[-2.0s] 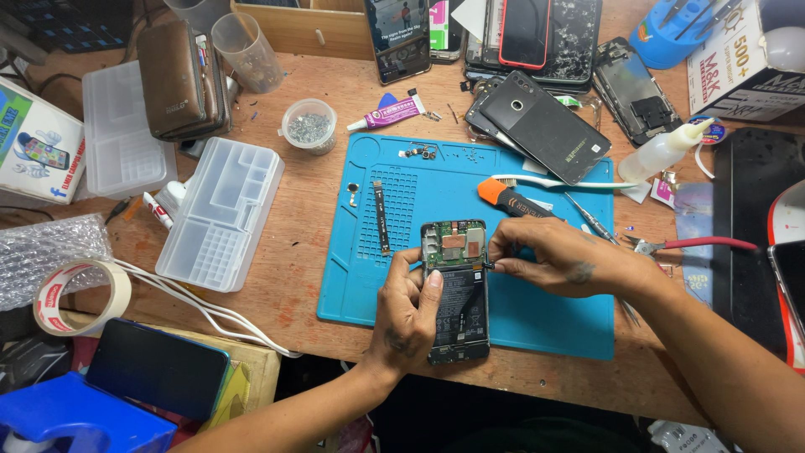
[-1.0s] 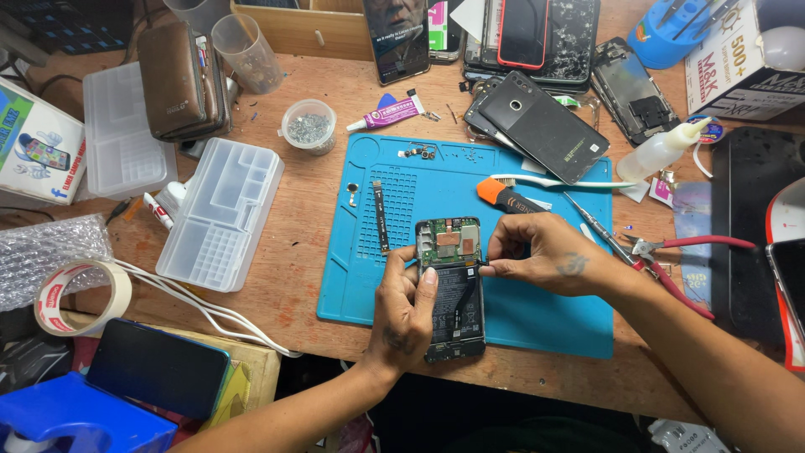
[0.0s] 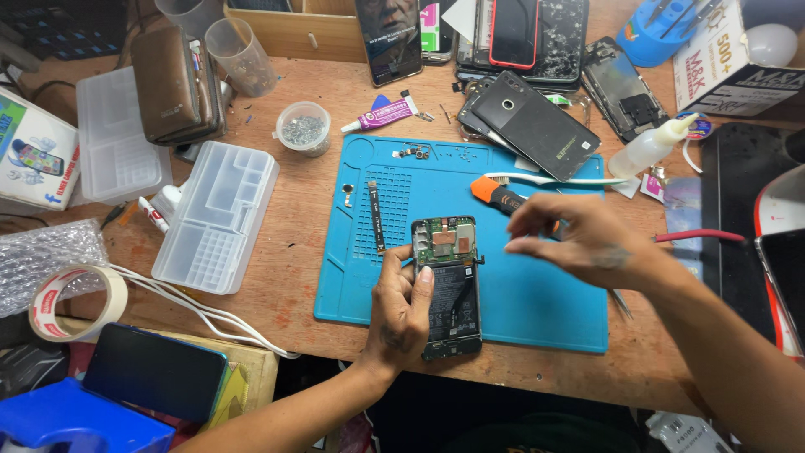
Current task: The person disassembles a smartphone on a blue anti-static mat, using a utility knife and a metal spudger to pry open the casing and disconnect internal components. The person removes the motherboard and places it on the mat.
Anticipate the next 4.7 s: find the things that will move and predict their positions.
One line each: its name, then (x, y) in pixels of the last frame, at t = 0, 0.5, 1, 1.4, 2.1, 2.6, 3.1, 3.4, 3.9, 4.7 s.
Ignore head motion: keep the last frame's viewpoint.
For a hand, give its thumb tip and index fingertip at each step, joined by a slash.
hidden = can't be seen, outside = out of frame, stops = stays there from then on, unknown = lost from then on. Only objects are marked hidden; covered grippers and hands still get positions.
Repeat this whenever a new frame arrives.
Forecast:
opened smartphone with exposed battery and motherboard: (448, 288) (447, 288) (447, 287) (445, 288) (444, 280) (440, 273) (443, 276) stops
metal tweezers: (618, 298) (603, 264) (621, 269) (578, 248) (552, 252) (535, 263) (539, 282) (535, 281) (532, 294) (519, 329)
left hand: (428, 269)/(429, 254) (428, 271)/(429, 255) (435, 263)/(437, 241) (454, 279)/(423, 237) (457, 315)/(419, 239) (470, 307)/(474, 271) (470, 305)/(463, 278) (470, 305)/(454, 258) (473, 307)/(441, 243) (471, 307)/(438, 244)
right hand: (516, 252)/(517, 239) (604, 290)/(619, 277) (617, 293)/(610, 265) (547, 262)/(554, 253) (519, 263)/(515, 250) (504, 280)/(502, 267) (503, 288)/(509, 281) (498, 287)/(503, 282) (495, 290)/(511, 291) (487, 316)/(508, 313)

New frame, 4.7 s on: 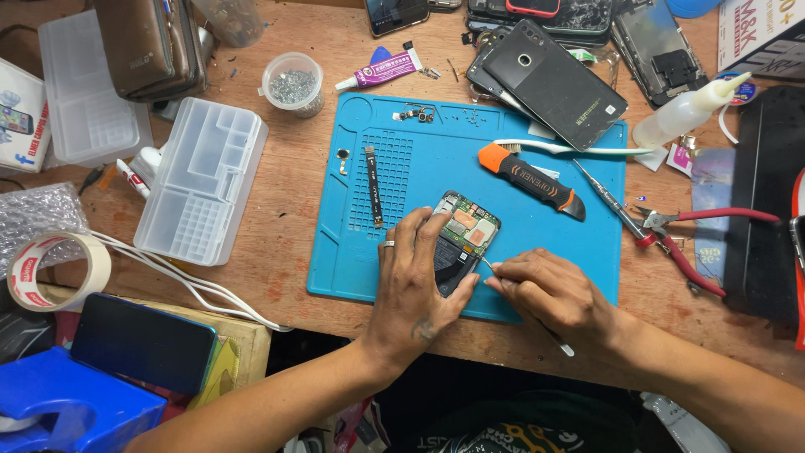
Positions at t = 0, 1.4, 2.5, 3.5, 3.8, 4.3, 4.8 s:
metal tweezers: (528, 307) (548, 278) (544, 273) (543, 281) (558, 260) (558, 244) (552, 260)
left hand: (476, 281)/(443, 214) (473, 276)/(431, 210) (476, 282)/(443, 216) (475, 280)/(452, 237) (473, 281)/(455, 254) (465, 282)/(440, 224) (458, 281)/(420, 219)
right hand: (493, 291)/(515, 289) (505, 268)/(520, 264) (497, 261)/(514, 264) (498, 267)/(512, 264) (515, 251)/(517, 240) (520, 240)/(512, 221) (520, 240)/(512, 219)

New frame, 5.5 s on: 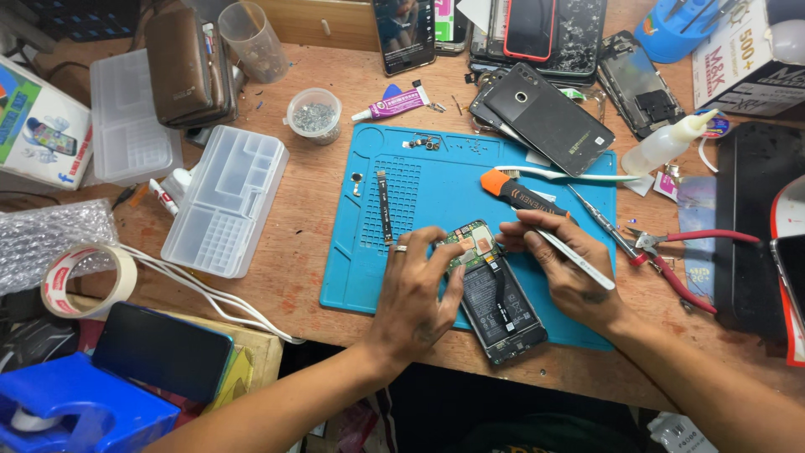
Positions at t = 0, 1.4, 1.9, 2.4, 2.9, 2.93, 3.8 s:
metal tweezers: (563, 249) (571, 225) (568, 277) (563, 281) (586, 230) (586, 231) (573, 232)
left hand: (462, 271)/(460, 250) (498, 291)/(494, 246) (503, 291)/(491, 262) (493, 302)/(481, 300) (477, 281)/(472, 277) (476, 280)/(472, 275) (468, 277)/(465, 240)
right hand: (530, 240)/(518, 215) (532, 233)/(518, 224) (516, 289)/(516, 273) (522, 301)/(517, 288) (541, 240)/(542, 228) (540, 241)/(541, 228) (526, 251)/(530, 237)

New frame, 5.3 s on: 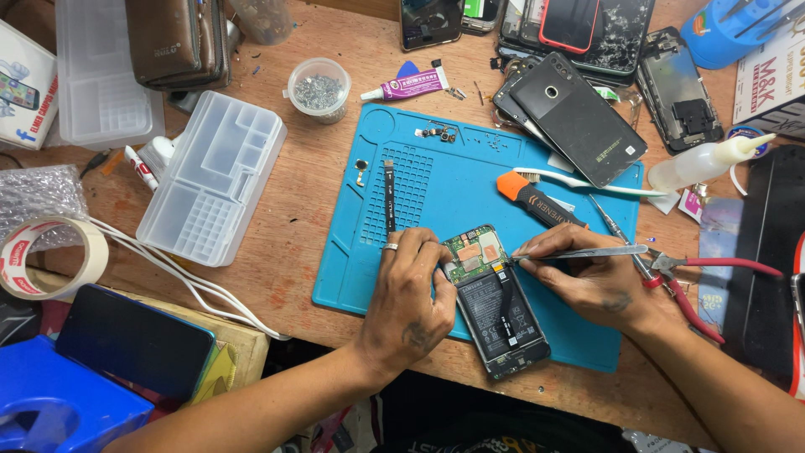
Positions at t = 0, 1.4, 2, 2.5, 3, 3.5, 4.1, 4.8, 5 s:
opened smartphone with exposed battery and motherboard: (494, 301) (489, 299) (494, 287) (484, 307) (469, 287) (450, 242) stops
metal tweezers: (577, 254) (552, 287) (550, 277) (520, 281) (523, 281) (592, 295) (547, 306) stops
left hand: (436, 275)/(446, 261) (420, 273)/(443, 222) (432, 264)/(449, 226) (454, 271)/(469, 261) (450, 269)/(443, 276) (426, 239)/(420, 224) (454, 289)/(423, 219) (456, 317)/(450, 252) (458, 317)/(450, 256)
right hand: (534, 272)/(531, 260) (501, 351)/(534, 288) (521, 335)/(529, 278) (532, 316)/(504, 297) (502, 290)/(497, 279) (578, 286)/(544, 269) (534, 314)/(532, 304) (530, 320)/(525, 309) (535, 317)/(525, 304)

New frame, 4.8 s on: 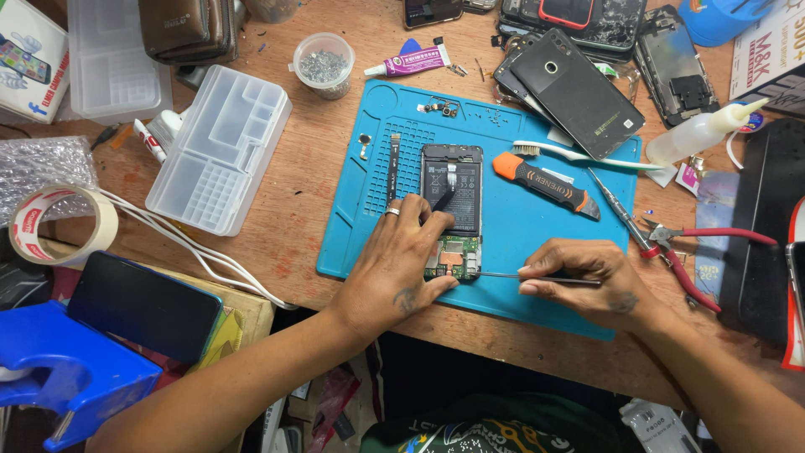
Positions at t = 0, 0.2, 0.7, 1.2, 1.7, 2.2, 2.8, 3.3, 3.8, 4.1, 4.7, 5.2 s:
metal tweezers: (540, 278) (540, 278) (541, 273) (539, 284) (542, 264) (540, 264) (541, 264) (540, 266) (539, 265) (540, 264) (540, 262) (543, 251)
right hand: (529, 291)/(524, 281) (534, 289)/(524, 276) (539, 292)/(535, 275) (538, 303)/(523, 287) (539, 281)/(526, 262) (532, 274)/(526, 263) (531, 276)/(524, 264) (532, 277)/(524, 265) (531, 275)/(523, 263) (531, 274)/(525, 262) (537, 273)/(531, 260) (544, 264)/(542, 247)

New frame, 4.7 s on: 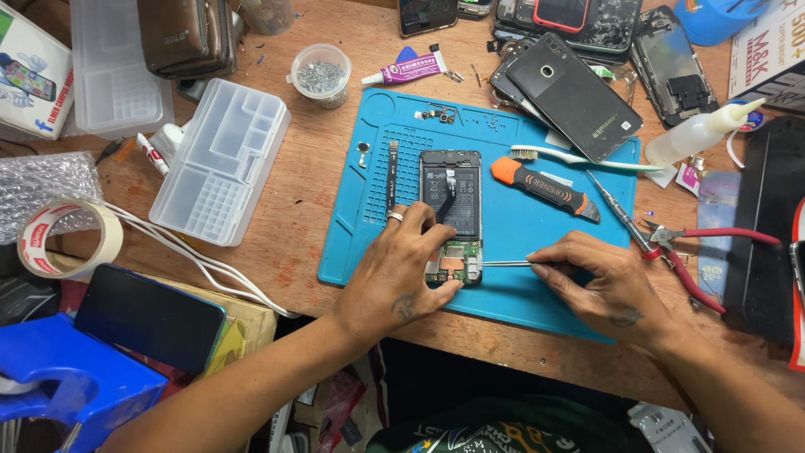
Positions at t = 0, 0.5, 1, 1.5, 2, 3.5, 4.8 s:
metal tweezers: (541, 263) (544, 251) (551, 248) (546, 245) (541, 248) (564, 243) (573, 255)
left hand: (457, 288)/(449, 235) (461, 284)/(452, 231) (434, 232)/(439, 215) (427, 231)/(439, 187) (428, 239)/(428, 230) (416, 234)/(411, 232) (418, 230)/(412, 232)
right hand: (537, 274)/(532, 261) (545, 265)/(543, 248) (550, 260)/(547, 240) (552, 261)/(542, 241) (548, 261)/(537, 237) (563, 260)/(550, 238) (541, 263)/(529, 249)

